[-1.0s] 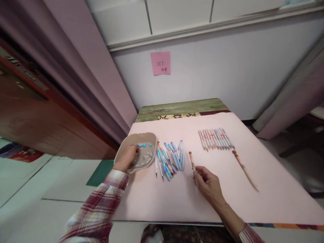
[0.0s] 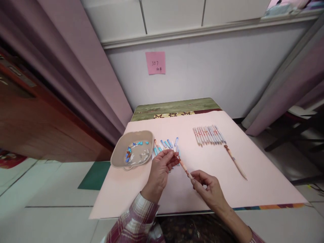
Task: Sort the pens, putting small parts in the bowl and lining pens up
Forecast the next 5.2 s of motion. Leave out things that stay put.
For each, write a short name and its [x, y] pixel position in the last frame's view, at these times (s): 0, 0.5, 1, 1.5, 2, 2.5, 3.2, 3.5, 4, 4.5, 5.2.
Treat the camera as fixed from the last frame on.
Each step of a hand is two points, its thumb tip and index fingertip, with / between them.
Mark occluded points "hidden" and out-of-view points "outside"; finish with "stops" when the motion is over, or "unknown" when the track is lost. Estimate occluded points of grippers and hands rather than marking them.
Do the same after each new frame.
beige pen with brown print: [189, 175] [187, 174] [199, 171] [233, 164] stops
small brown pen topper: [176, 155] [176, 157] [186, 154] [225, 145] stops
left hand: [174, 152]/[173, 152] [174, 154]/[173, 155] [185, 156]/[181, 154] [187, 165]/[183, 163] [188, 166]/[184, 165] [189, 168]/[185, 167] [187, 172]/[183, 172] [180, 180]/[177, 179] [174, 183]/[172, 184] [170, 171]/[166, 162] [170, 164]/[170, 163]
right hand: [192, 179]/[189, 179] [188, 181]/[190, 177] [204, 175]/[203, 175] [236, 166]/[237, 169] [235, 164]/[237, 167] [236, 163]/[243, 160] [237, 163]/[243, 161] [209, 168]/[210, 166] [171, 161]/[171, 161] [174, 160]/[173, 158] [178, 155]/[176, 155]

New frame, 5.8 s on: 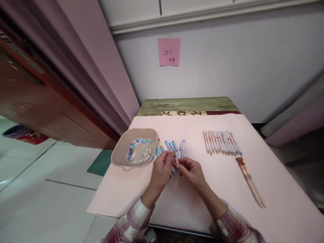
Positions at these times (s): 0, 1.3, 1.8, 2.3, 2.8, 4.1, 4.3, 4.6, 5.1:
short beige and brown pen barrel: [176, 161] [189, 155] [187, 154] [187, 154] [189, 154] [186, 157] [186, 158] [187, 157] [191, 156]
small white plastic pen insert: hidden hidden hidden hidden [155, 138] [143, 138] [143, 138] [171, 149] [185, 153]
left hand: [172, 153]/[175, 157] [127, 151]/[129, 151] [150, 154]/[149, 154] unknown
right hand: [176, 165]/[175, 164] [187, 157]/[187, 158] [185, 157]/[185, 158] [186, 157]/[185, 159] [188, 154]/[188, 157] [185, 158]/[187, 161] [185, 158]/[185, 157] [186, 155]/[183, 155] [188, 155]/[187, 155]

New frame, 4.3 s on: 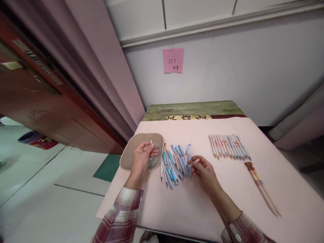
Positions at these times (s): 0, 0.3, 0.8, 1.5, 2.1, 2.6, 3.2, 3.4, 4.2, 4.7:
small white plastic pen insert: [151, 142] [180, 153] [193, 157] [194, 158] [194, 160] [192, 160] hidden hidden hidden hidden
left hand: [157, 145]/[153, 144] [182, 151]/[178, 152] [197, 156]/[191, 157] [196, 157]/[192, 156] [195, 160]/[192, 159] [194, 161]/[192, 160] [190, 161]/[187, 160] [192, 161]/[189, 160] [189, 157]/[188, 168] [192, 159]/[191, 165]

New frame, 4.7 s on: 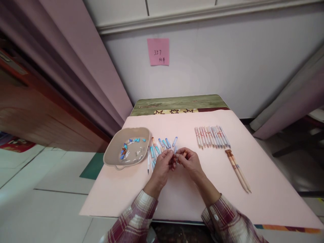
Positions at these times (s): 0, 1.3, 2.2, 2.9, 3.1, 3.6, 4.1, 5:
left hand: [175, 150]/[174, 156] [177, 155]/[175, 153] [180, 155]/[177, 155] [178, 157]/[175, 156] [177, 157]/[174, 155] [176, 157]/[173, 156] [178, 159]/[172, 156] [178, 156]/[172, 157]

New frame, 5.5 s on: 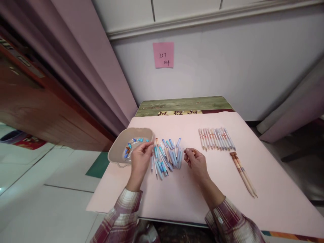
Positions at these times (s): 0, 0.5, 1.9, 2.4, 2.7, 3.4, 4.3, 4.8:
short beige and brown pen barrel: [189, 152] [201, 148] [197, 148] [194, 148] [192, 148] [189, 150] [184, 151] [177, 151]
small white plastic pen insert: hidden hidden hidden [192, 151] [192, 151] hidden [187, 147] [183, 150]
right hand: [186, 148]/[185, 154] [199, 143]/[198, 147] [198, 143]/[196, 147] [195, 144]/[195, 148] [192, 145]/[192, 149] [189, 147]/[190, 151] [190, 147]/[190, 150] [185, 151]/[187, 151]

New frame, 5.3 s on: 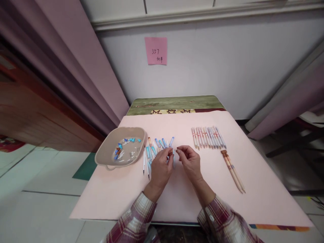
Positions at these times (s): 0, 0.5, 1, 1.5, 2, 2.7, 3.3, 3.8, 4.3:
short beige and brown pen barrel: [170, 153] [171, 155] [171, 155] [170, 153] [170, 154] [177, 152] [179, 151] [177, 154] [177, 155]
left hand: [172, 155]/[174, 150] [173, 156]/[173, 155] [172, 156]/[173, 156] [172, 154]/[173, 153] [172, 155]/[170, 149] [174, 157]/[175, 156] [164, 160]/[164, 159] [156, 167]/[155, 161] [156, 174]/[153, 164]
right hand: [177, 152]/[178, 150] [179, 152]/[177, 150] [177, 155]/[174, 152] [180, 154]/[178, 145] [178, 155]/[175, 146] [181, 148]/[180, 149] [179, 150]/[180, 153] [176, 152]/[178, 156] [176, 153]/[178, 156]

